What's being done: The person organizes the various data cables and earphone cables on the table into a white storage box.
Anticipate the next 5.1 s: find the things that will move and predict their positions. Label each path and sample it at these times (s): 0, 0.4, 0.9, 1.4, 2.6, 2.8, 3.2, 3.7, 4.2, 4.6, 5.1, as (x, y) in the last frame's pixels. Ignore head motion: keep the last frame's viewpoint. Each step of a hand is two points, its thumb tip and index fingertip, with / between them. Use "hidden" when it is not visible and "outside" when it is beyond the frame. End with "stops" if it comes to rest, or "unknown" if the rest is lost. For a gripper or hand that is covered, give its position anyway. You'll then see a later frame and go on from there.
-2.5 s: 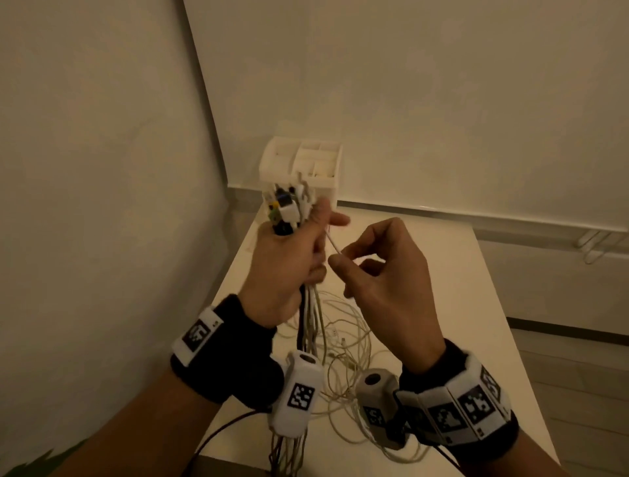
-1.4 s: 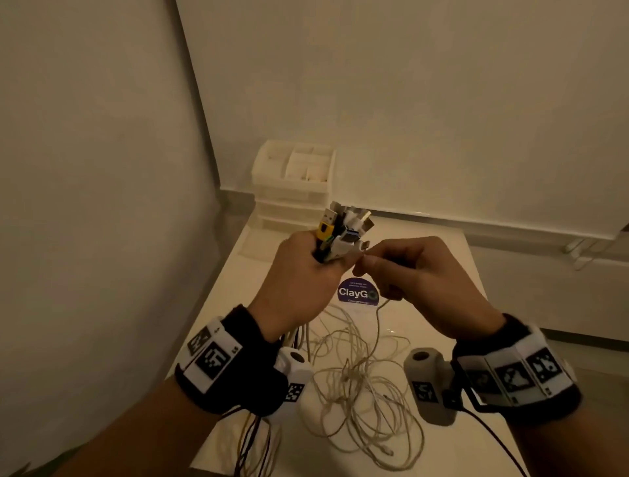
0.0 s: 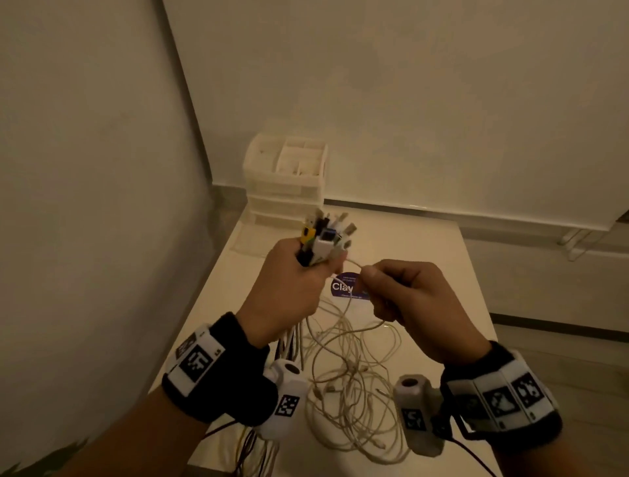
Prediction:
bundle of data cables: (292, 329) (220, 288) hidden hidden (144, 330) (168, 336) (192, 351) (222, 329) (276, 299) (318, 305) (294, 294)
white USB cable: (360, 268) (319, 290) hidden hidden hidden hidden hidden hidden hidden hidden hidden
white USB cable: hidden hidden hidden hidden hidden hidden hidden (341, 357) (406, 278) (372, 293) (324, 279)
left hand: (342, 248)/(336, 271) (221, 175)/(230, 208) unknown
right hand: (368, 269)/(359, 294) (365, 339)/(357, 356) unknown

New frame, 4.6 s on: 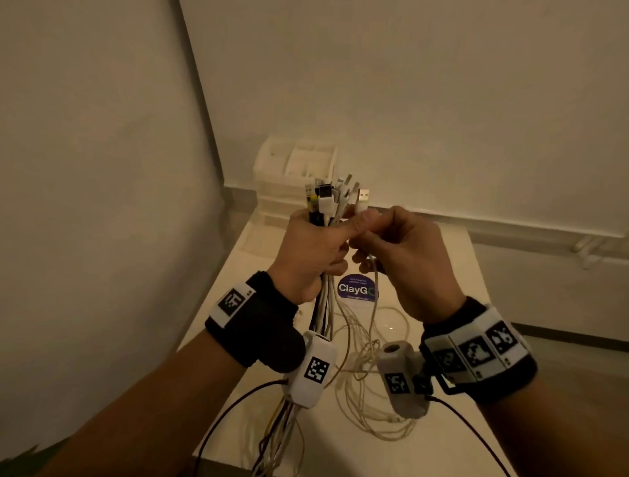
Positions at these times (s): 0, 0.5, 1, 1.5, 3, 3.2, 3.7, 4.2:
bundle of data cables: (323, 300) (301, 289) (252, 288) (320, 333) (303, 319) (307, 317) (267, 284) (257, 325)
white USB cable: (375, 290) (329, 276) (336, 325) (399, 316) (388, 290) (386, 272) (354, 271) (346, 290)
left hand: (372, 216)/(365, 222) (299, 169)/(310, 199) (262, 176)/(238, 213) (382, 261)/(379, 273) (365, 234)/(365, 229) (368, 232)/(366, 245) (282, 177)/(274, 200) (313, 232)/(312, 229)
right hand: (359, 232)/(363, 231) (335, 282)/(340, 280) (361, 327)/(357, 345) (385, 260)/(377, 278) (387, 239)/(371, 257) (390, 218)/(373, 246) (369, 282)/(355, 300) (359, 295)/(350, 319)

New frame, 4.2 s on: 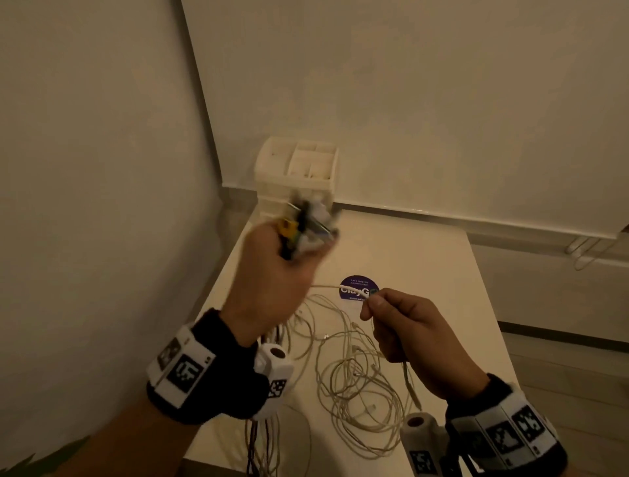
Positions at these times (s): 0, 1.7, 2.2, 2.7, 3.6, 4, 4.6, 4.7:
bundle of data cables: (275, 329) hidden (214, 385) (218, 333) (173, 326) (195, 309) (236, 299) (242, 296)
white USB cable: hidden hidden hidden hidden (292, 347) (287, 313) (332, 286) (341, 289)

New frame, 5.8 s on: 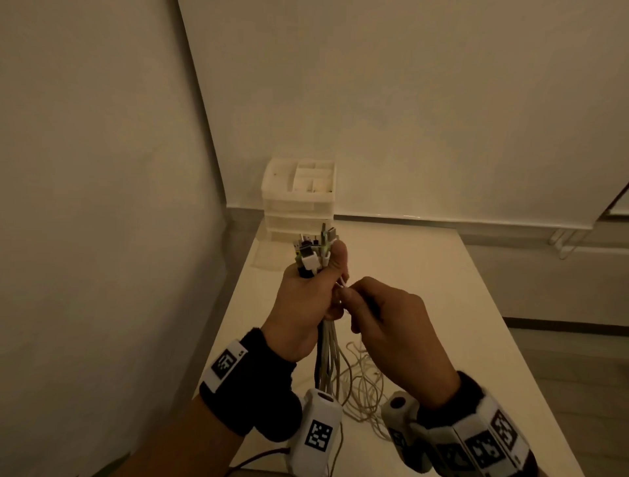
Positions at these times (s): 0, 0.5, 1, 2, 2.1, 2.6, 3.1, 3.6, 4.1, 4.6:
bundle of data cables: (327, 344) (313, 311) (320, 327) (323, 289) (333, 303) (355, 311) (307, 294) (359, 328) (310, 286) (342, 317)
white USB cable: (344, 287) (344, 306) (398, 276) (421, 255) (421, 255) (418, 252) (398, 260) (424, 294) (395, 262) (423, 276)
left hand: (343, 246)/(346, 274) (295, 195)/(302, 231) (379, 265)/(373, 269) (317, 196)/(317, 211) (345, 212)/(340, 213) (378, 234)/(382, 250) (295, 195)/(296, 209) (394, 252)/(400, 245) (296, 191)/(295, 207) (387, 245)/(391, 236)
right hand: (342, 294)/(341, 311) (344, 321)/(344, 341) (380, 303)/(389, 321) (422, 284)/(418, 305) (418, 281)/(414, 303) (416, 258)/(412, 284) (406, 292)/(405, 313) (414, 248)/(406, 274) (408, 295)/(401, 309) (394, 248)/(391, 263)

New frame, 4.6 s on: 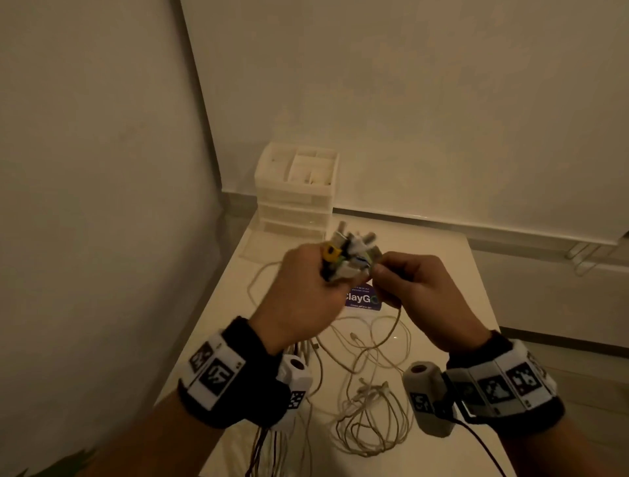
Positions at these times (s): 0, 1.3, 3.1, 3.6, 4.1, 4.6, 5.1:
bundle of data cables: (300, 349) (314, 334) hidden (166, 396) (168, 323) (145, 309) outside
right hand: (375, 268)/(367, 289) (392, 255)/(377, 274) unknown

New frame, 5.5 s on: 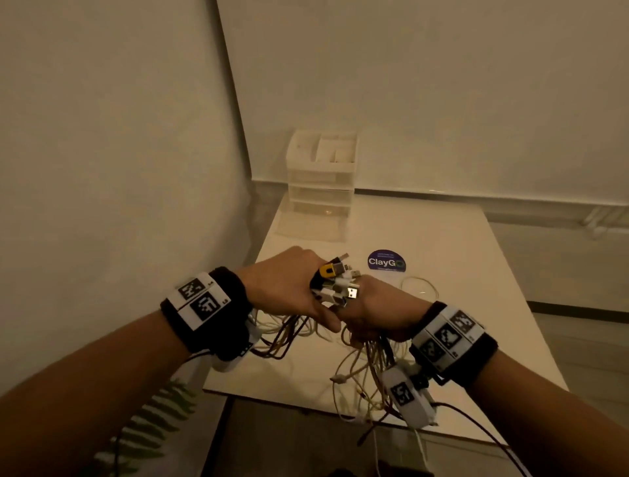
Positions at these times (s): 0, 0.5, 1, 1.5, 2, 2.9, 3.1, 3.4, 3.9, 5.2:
bundle of data cables: (300, 323) (299, 332) (315, 298) (300, 307) (244, 322) (283, 282) (294, 282) (321, 262) (290, 244) (354, 231)
white USB cable: (368, 284) (368, 284) (368, 284) (368, 284) (368, 284) (368, 284) (368, 284) (368, 284) (347, 278) (378, 185)
left hand: (345, 328)/(341, 303) (331, 336)/(330, 323) (298, 274)/(270, 269) (257, 270)/(249, 268) (305, 231)/(270, 238) (346, 136)/(282, 175) (340, 157)/(288, 192) (331, 158)/(288, 197) (287, 161)/(274, 187) (366, 156)/(357, 175)
right hand: (329, 316)/(332, 313) (327, 348)/(343, 360) (309, 411)/(325, 420) (339, 441)/(369, 457) (418, 460)/(402, 448) (277, 400)/(305, 419) (305, 389)/(325, 405) (395, 338)/(375, 335) (339, 299)/(330, 287) (375, 178)/(360, 194)

